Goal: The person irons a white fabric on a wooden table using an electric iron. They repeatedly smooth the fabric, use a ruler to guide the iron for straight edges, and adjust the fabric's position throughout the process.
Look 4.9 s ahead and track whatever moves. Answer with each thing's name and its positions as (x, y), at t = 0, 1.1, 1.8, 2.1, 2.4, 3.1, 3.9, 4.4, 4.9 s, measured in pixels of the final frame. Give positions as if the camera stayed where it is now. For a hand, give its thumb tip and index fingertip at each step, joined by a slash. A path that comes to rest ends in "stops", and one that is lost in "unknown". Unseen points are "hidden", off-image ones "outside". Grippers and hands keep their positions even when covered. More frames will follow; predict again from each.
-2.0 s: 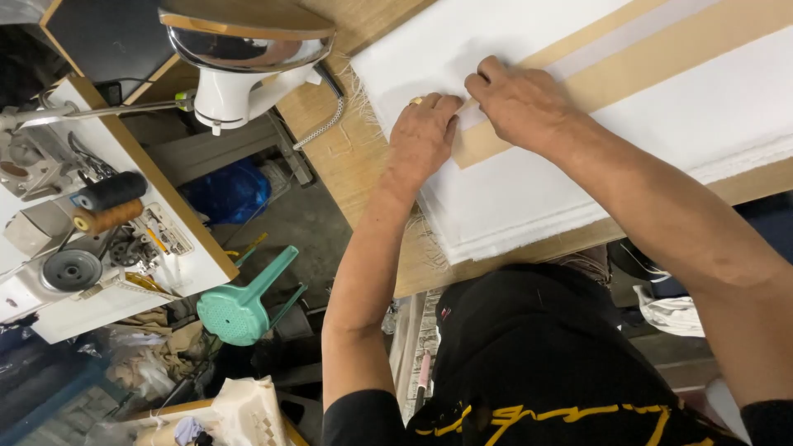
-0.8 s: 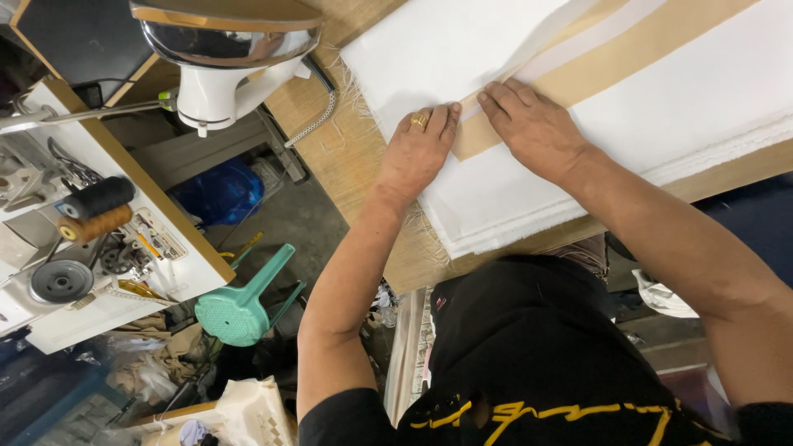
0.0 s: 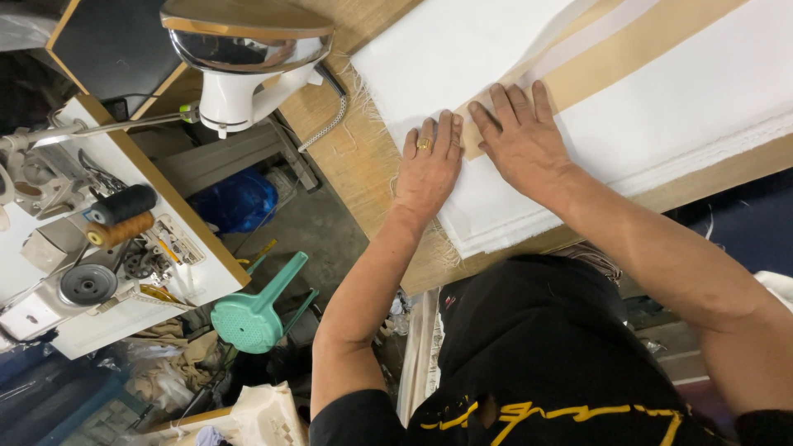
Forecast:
chrome and white electric iron: (248, 62) (258, 39) (430, 97) (429, 102) (428, 103) (433, 109) (432, 104) (444, 102) (445, 104)
beige fabric strip with white interfacing: (589, 52) (583, 67) (580, 70) (578, 71) (581, 69) (598, 58) (586, 63) (590, 60) (613, 42)
left hand: (459, 141)/(457, 117) (265, 75)/(247, 55) (445, 119)/(398, 112) (446, 130)/(398, 114) (448, 130)/(397, 117) (452, 141)/(402, 126) (457, 129)/(405, 115) (467, 127)/(416, 116) (468, 132)/(416, 117)
right hand: (482, 144)/(475, 106) (486, 155)/(477, 113) (484, 153)/(475, 112) (486, 151)/(476, 111) (490, 151)/(482, 109) (530, 80)/(513, 72) (532, 94)/(512, 80) (533, 91)/(513, 79) (557, 63)/(534, 61)

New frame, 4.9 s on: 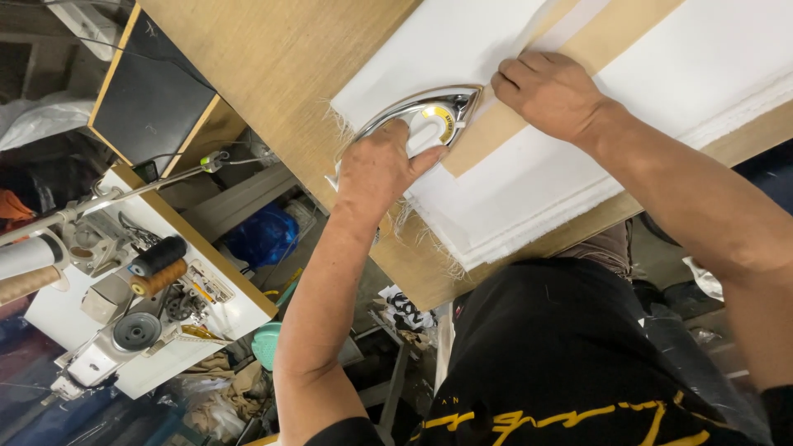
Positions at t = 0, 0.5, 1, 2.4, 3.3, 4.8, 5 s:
chrome and white electric iron: (419, 131) (424, 128) (430, 120) (435, 117) (445, 107) (450, 95) (450, 86)
beige fabric strip with white interfacing: (574, 47) (572, 51) (575, 49) (595, 32) (590, 38) (534, 93) (533, 95)
left hand: (444, 154)/(396, 147) (451, 150)/(403, 143) (456, 142)/(408, 137) (462, 140)/(412, 133) (473, 130)/(422, 121) (478, 118)/(427, 103) (481, 107)/(431, 100)
right hand: (524, 74)/(501, 77) (527, 82)/(505, 77) (530, 82)/(505, 74) (539, 61)/(519, 62) (542, 67)/(523, 60) (559, 41)/(538, 43) (559, 46)/(540, 43)

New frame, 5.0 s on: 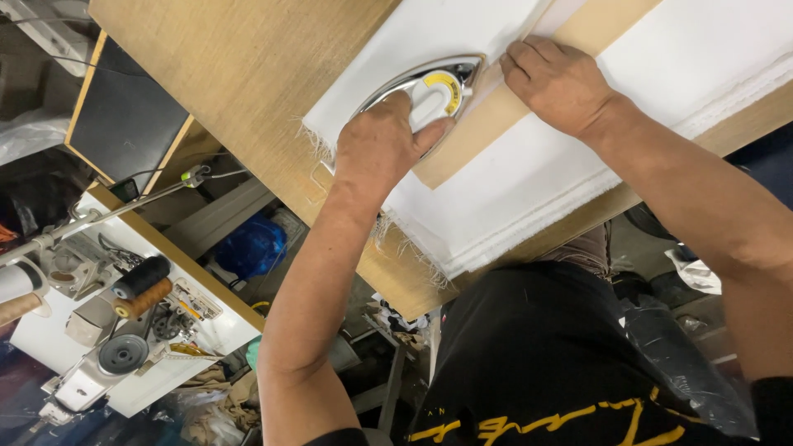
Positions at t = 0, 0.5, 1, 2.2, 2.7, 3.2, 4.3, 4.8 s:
chrome and white electric iron: (419, 105) (425, 100) (434, 103) (443, 88) (452, 83) (450, 86) (451, 89) (460, 70)
beige fabric strip with white interfacing: (503, 109) (505, 107) (514, 97) (524, 84) (527, 83) (563, 47) (551, 61) (550, 61)
left hand: (450, 125)/(402, 119) (457, 119)/(407, 115) (463, 122)/(414, 113) (473, 108)/(421, 102) (482, 104)/(430, 96) (481, 109)/(430, 91) (486, 112)/(425, 97) (497, 88)/(437, 83)
right hand: (526, 61)/(507, 58) (529, 63)/(509, 58) (530, 53)/(517, 41) (552, 42)/(529, 34) (551, 40)/(532, 31) (560, 47)/outside (572, 24)/(546, 21) (571, 31)/(546, 21)

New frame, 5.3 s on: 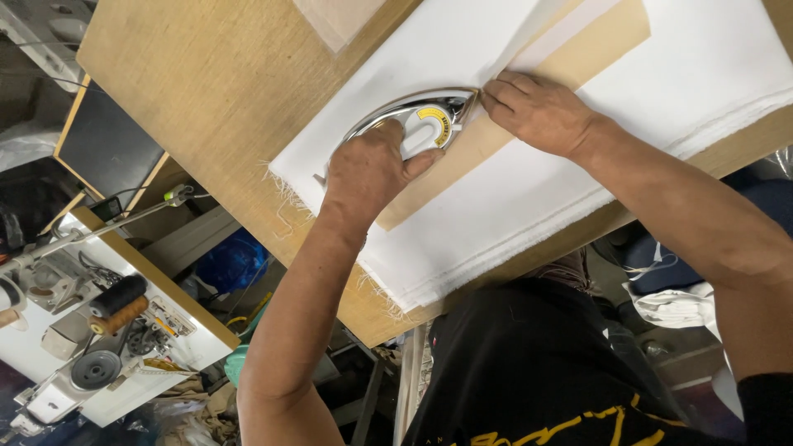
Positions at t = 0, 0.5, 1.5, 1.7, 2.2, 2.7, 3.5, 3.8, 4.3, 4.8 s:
chrome and white electric iron: (413, 136) (412, 136) (409, 129) (410, 131) (415, 115) (427, 120) (427, 121) (427, 120) (425, 114) (436, 108)
beige fabric strip with white interfacing: (491, 126) (512, 101) (498, 113) (497, 114) (498, 115) (499, 115) (514, 104) stops
left hand: (440, 155)/(392, 141) (439, 157)/(393, 142) (438, 147)/(388, 137) (436, 150)/(391, 135) (442, 134)/(395, 118) (457, 142)/(404, 126) (454, 142)/(407, 119) (454, 142)/(404, 121) (452, 132)/(403, 124) (462, 130)/(412, 116)
right hand: (504, 101)/(485, 95) (551, 60)/(556, 39) (521, 86)/(499, 80) (522, 87)/(499, 80) (517, 88)/(499, 80) (519, 86)/(501, 80) (542, 64)/(511, 50) (543, 64)/(516, 65) (538, 69)/(516, 66) (538, 73)/(518, 64)

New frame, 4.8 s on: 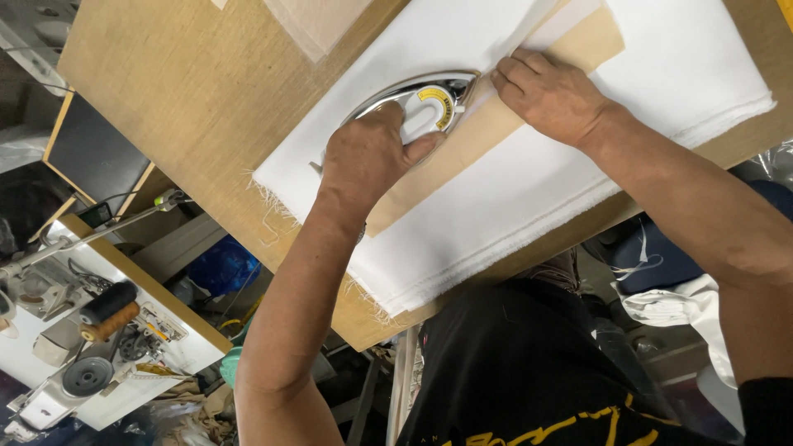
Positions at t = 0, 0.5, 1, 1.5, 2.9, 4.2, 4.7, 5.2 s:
chrome and white electric iron: (414, 119) (421, 110) (422, 115) (421, 115) (435, 98) (436, 102) (437, 100) (446, 84)
left hand: (440, 140)/(391, 126) (447, 130)/(398, 121) (449, 137)/(399, 120) (450, 137)/(401, 117) (463, 121)/(413, 109) (465, 120)/(416, 103) (469, 119)/(413, 106) (477, 102)/(422, 97)
right hand: (516, 82)/(496, 73) (513, 79)/(496, 73) (537, 81)/(543, 34) (530, 55)/(499, 49) (534, 59)/(514, 54) (558, 40)/(524, 35) (559, 44)/(534, 40) (559, 48)/(533, 37)

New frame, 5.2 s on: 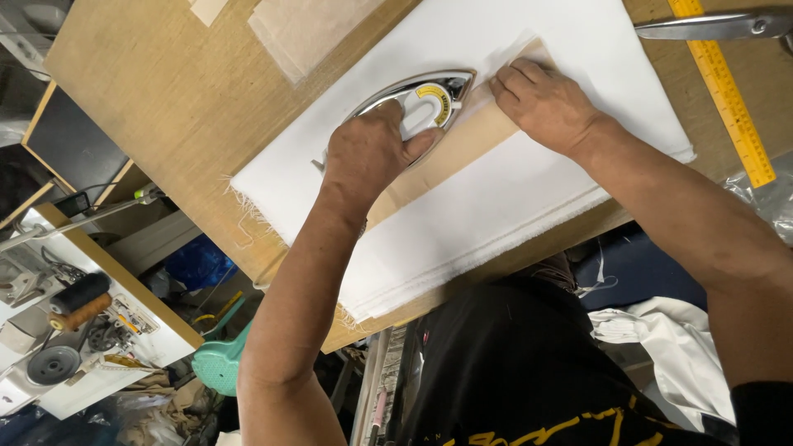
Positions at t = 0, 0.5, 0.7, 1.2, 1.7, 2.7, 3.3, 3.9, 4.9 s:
chrome and white electric iron: (411, 116) (420, 116) (417, 116) (416, 116) (416, 117) (421, 114) (430, 103) (436, 105) (438, 103)
large tailor's scissors: (753, 26) (753, 26) (753, 26) (784, 30) outside outside stops
yellow ruler: (722, 89) (722, 89) (722, 89) outside (714, 1) (731, 87) stops
left hand: (437, 135)/(390, 125) (447, 137)/(398, 124) (444, 137)/(398, 123) (443, 137)/(397, 117) (442, 138)/(400, 113) (449, 134)/(397, 120) (456, 122)/(410, 112) (463, 126)/(413, 114) (465, 125)/(412, 114)
right hand: (516, 91)/(494, 79) (515, 92)/(495, 81) (526, 93)/(504, 79) (706, 18)/outside outside (529, 77)/(507, 68) (527, 80)/(510, 69) (541, 78)/(517, 64) (528, 54)/(544, 69)

